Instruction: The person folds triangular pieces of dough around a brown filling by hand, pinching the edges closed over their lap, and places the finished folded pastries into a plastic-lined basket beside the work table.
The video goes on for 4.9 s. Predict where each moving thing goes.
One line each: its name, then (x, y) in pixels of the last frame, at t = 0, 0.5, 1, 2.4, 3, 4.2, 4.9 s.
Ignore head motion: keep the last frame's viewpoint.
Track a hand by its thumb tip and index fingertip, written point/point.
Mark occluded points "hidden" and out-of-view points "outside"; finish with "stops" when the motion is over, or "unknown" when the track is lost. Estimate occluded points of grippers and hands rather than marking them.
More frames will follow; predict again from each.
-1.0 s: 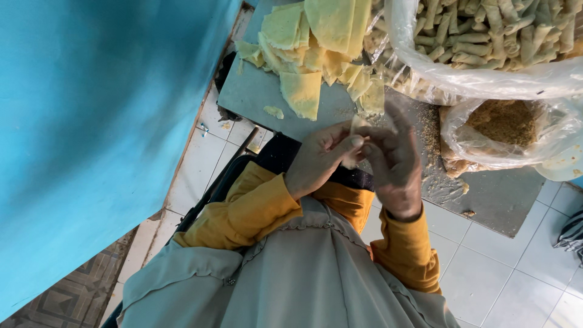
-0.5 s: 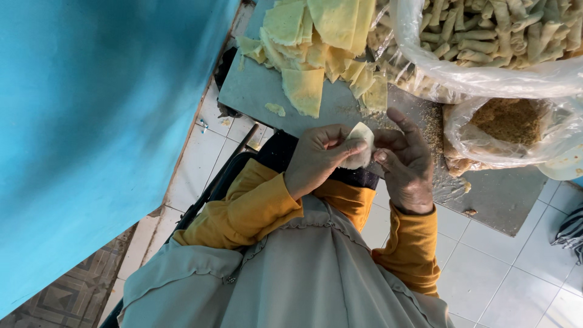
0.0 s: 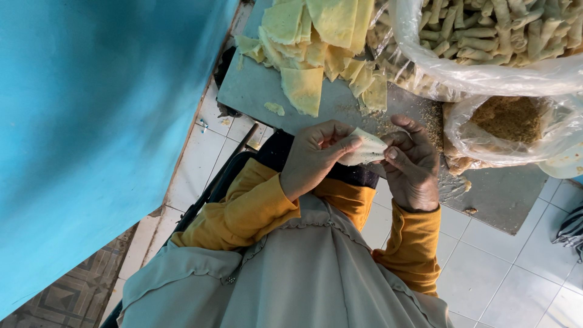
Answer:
triangular dough wrapper: (363, 148) (362, 135) (359, 150) (355, 137) (355, 137) (355, 137) (351, 132)
small dough scrap: (362, 79) (362, 79) (362, 79) (367, 77) (383, 98) (391, 136) (350, 141)
left hand: (354, 140)/(358, 140) (346, 134)/(359, 143) (357, 149)/(365, 145) (333, 152)/(336, 140) (376, 97)/(377, 88) (367, 89)/(371, 75) (338, 135)/(340, 127)
right hand: (391, 151)/(397, 119) (371, 159)/(385, 124) (377, 150)/(385, 115) (387, 67)/(392, 43) (408, 81)/(409, 52) (405, 131)/(423, 102) (363, 140)/(376, 109)

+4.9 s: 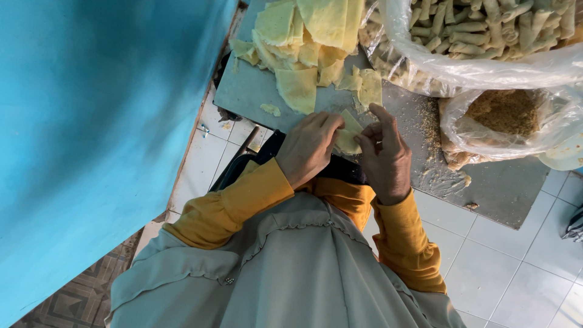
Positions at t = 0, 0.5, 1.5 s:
left hand: (336, 135)/(338, 127) (327, 142)/(320, 132) (322, 142)/(322, 137)
right hand: (361, 139)/(373, 108) (495, 115)/(500, 107) (350, 142)/(344, 137)

